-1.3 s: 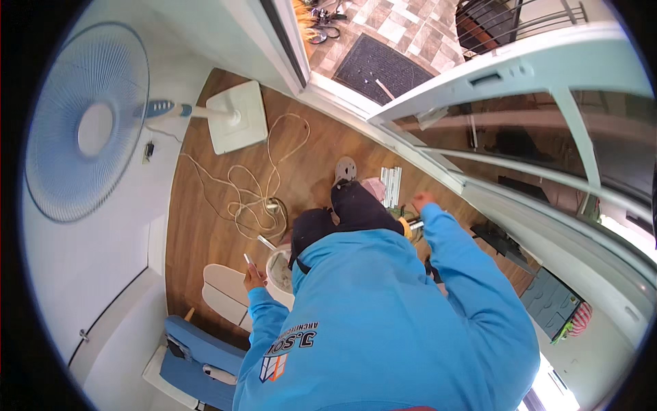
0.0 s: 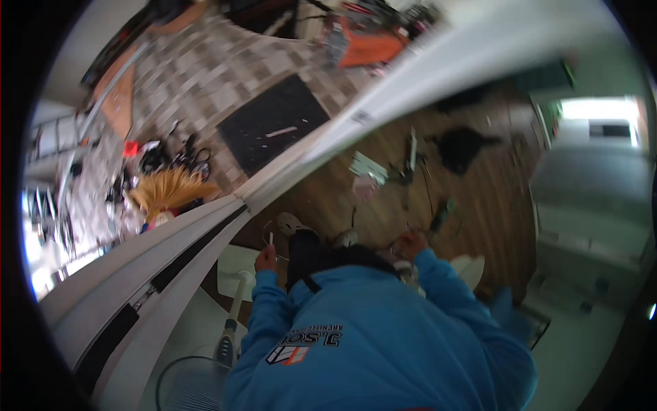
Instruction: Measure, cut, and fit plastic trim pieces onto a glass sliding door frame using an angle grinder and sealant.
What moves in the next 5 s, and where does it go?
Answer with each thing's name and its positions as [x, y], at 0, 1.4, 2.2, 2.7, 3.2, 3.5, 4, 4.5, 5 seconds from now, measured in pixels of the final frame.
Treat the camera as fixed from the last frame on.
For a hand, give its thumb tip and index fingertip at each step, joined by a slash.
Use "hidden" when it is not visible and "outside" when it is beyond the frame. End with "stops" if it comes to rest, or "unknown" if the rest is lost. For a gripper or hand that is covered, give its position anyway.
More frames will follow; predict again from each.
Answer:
white plastic trim strip: [271, 241] [302, 218] [343, 219] [379, 236] [380, 247] [382, 248] [386, 249] [373, 245] [371, 240]
clear plastic bag with orange and white wrapper: hidden [402, 280] [386, 276] [390, 299] [389, 302] [389, 301] [374, 289] [366, 274] [371, 280]
purple and gray strap harness: hidden [408, 267] [408, 267] [403, 275] [391, 271] stops
left hand: [270, 247]/[270, 249] [306, 217]/[297, 205] [343, 219]/[345, 207] [380, 236]/[381, 228] [383, 247]/[381, 238] [386, 249]/[383, 240] [389, 250]/[388, 241] [377, 245]/[374, 237] [373, 240]/[372, 232]
right hand: [399, 241]/[399, 236] [388, 305]/[387, 304] [386, 282]/[388, 286] [397, 308]/[397, 304] [397, 319]/[398, 313] [395, 313]/[396, 311] [376, 289]/[375, 287] [380, 259]/[381, 259] [381, 282]/[380, 283]

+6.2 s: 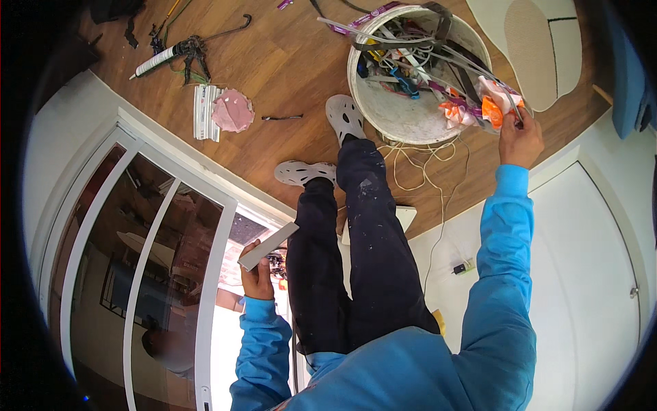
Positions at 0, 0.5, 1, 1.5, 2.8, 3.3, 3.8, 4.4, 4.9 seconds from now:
white plastic trim strip: [269, 246] [270, 245] [237, 355] [202, 386] [217, 381] [203, 407] outside outside [296, 379]
clear plastic bag with orange and white wrapper: [480, 107] [408, 83] [408, 83] [408, 83] hidden hidden hidden hidden hidden
purple and gray strap harness: [431, 68] [402, 39] [402, 39] [402, 39] hidden hidden hidden hidden hidden
left hand: [263, 259]/[254, 245] [267, 259]/[257, 242] [192, 365]/[175, 323] [168, 368]/[171, 355] [257, 387]/[252, 378] outside/[237, 406] [260, 408]/[263, 400] outside [300, 380]/[302, 377]
right hand: [511, 112]/[519, 106] [450, 133]/[457, 115] [312, 368]/[300, 342] outside [167, 379]/[163, 368] [152, 402]/[147, 392] outside [230, 410]/[226, 403] [236, 366]/[226, 362]

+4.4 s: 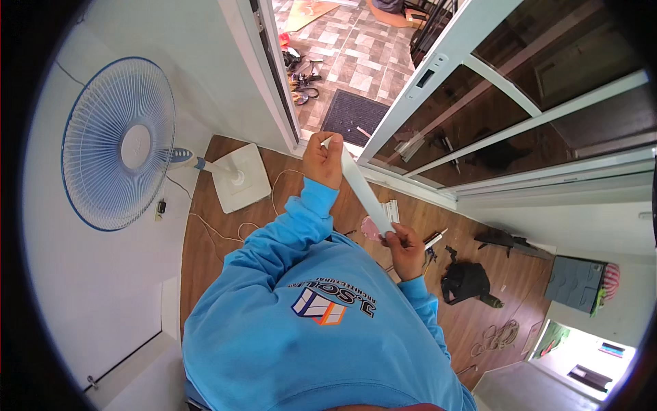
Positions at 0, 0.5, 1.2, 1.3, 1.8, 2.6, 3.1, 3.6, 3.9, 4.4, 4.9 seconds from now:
white plastic trim strip: [365, 193] [296, 143] [303, 103] [315, 91] [307, 45] [288, 60] [264, 5] [292, 4] outside outside outside
left hand: [340, 137]/[338, 137] [287, 129]/[282, 125] [299, 108]/[301, 103] [308, 96]/[312, 90] [309, 47]/[310, 44] [286, 58]/[282, 60] [260, 7]/[256, 7] [285, 6]/[282, 6] outside outside outside
right hand: [389, 234]/[391, 224] [364, 105]/[375, 94] [386, 109]/[402, 104] [388, 104]/[402, 101] [402, 106]/[403, 109] [387, 30]/[388, 32] outside outside outside outside outside

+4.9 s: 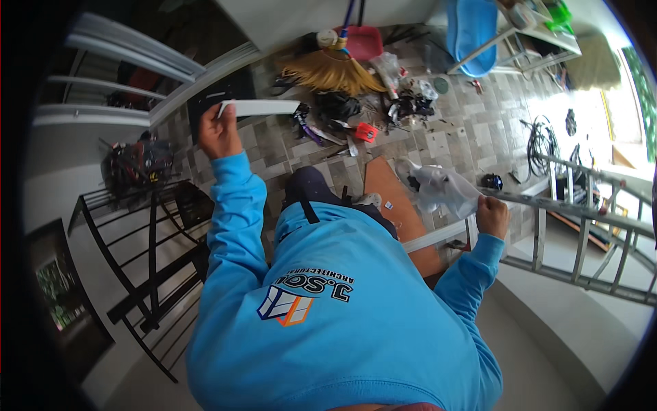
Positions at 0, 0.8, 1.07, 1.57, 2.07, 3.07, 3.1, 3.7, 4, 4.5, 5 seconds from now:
white plastic trim strip: [261, 107] [131, 87] [141, 39] [143, 22] outside outside [140, 2] [124, 21] [117, 27] [116, 26] [120, 22]
white cloth rag: [443, 190] [143, 87] [142, 60] [140, 33] [152, 8] outside outside [126, 25] [118, 31] [114, 34] [131, 30]
left hand: [230, 107]/[223, 104] [109, 79]/[122, 68] [129, 66]/[128, 68] [144, 42]/[146, 49] [150, 16]/[149, 22] outside outside [125, 16]/[128, 15] [121, 18]/[125, 17] [120, 16]/[124, 16] [126, 15]/[129, 15]
right hand: [481, 193]/[483, 200] [148, 97]/[149, 89] [145, 49]/[148, 53] [140, 25]/[143, 32] outside/[155, 5] outside/[144, 3] [142, 1]/[141, 6] [124, 23]/[122, 26] [114, 32]/[114, 34] [110, 37]/[111, 39] [120, 26]/[121, 29]

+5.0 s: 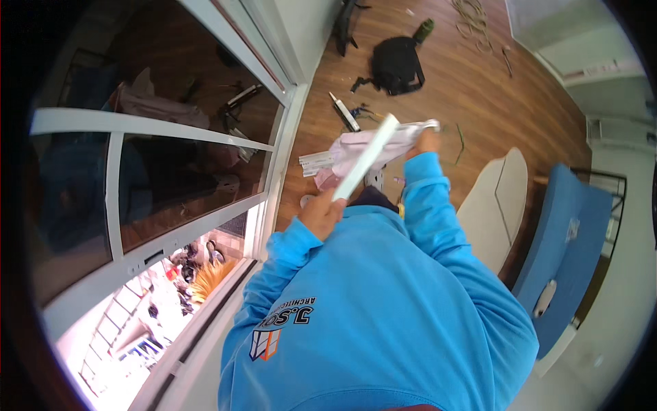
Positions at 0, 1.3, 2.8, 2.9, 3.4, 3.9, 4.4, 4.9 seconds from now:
white plastic trim strip: [365, 158] [266, 182] [276, 194] [284, 195] [313, 133] [177, 92] [150, 65] [147, 65]
white cloth rag: [375, 147] [414, 253] [420, 91] [402, 76] [380, 51] [380, 51] hidden hidden
left hand: [338, 200]/[336, 203] [255, 207]/[253, 217] [279, 217]/[280, 228] [291, 209]/[296, 218] [304, 163]/[310, 174] [188, 130]/[179, 128] [146, 116]/[144, 123] [136, 118]/[140, 125]
right hand: [428, 120]/[416, 120] [449, 270]/[449, 274] [441, 65]/[440, 69] [422, 62]/[420, 63] [321, 99]/[321, 95] [171, 78]/[181, 75] [151, 43]/[161, 45] [149, 44]/[163, 42]

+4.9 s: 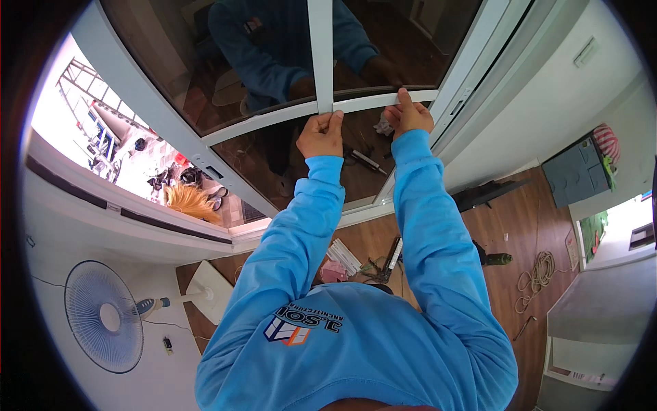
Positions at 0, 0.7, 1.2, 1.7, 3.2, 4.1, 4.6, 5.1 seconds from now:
left hand: [338, 114]/[332, 118] [330, 106]/[339, 113] [334, 106]/[343, 115] [330, 105]/[338, 112] [334, 107]/[347, 113] [352, 91]/[357, 105] [345, 89]/[356, 103] [431, 101]/[431, 84]
right hand: [401, 91]/[404, 100] [403, 89]/[406, 99] [405, 87]/[406, 99] [403, 87]/[405, 98] [402, 89]/[405, 99] [431, 104]/[453, 92] [430, 102]/[436, 95] [430, 103]/[435, 95]

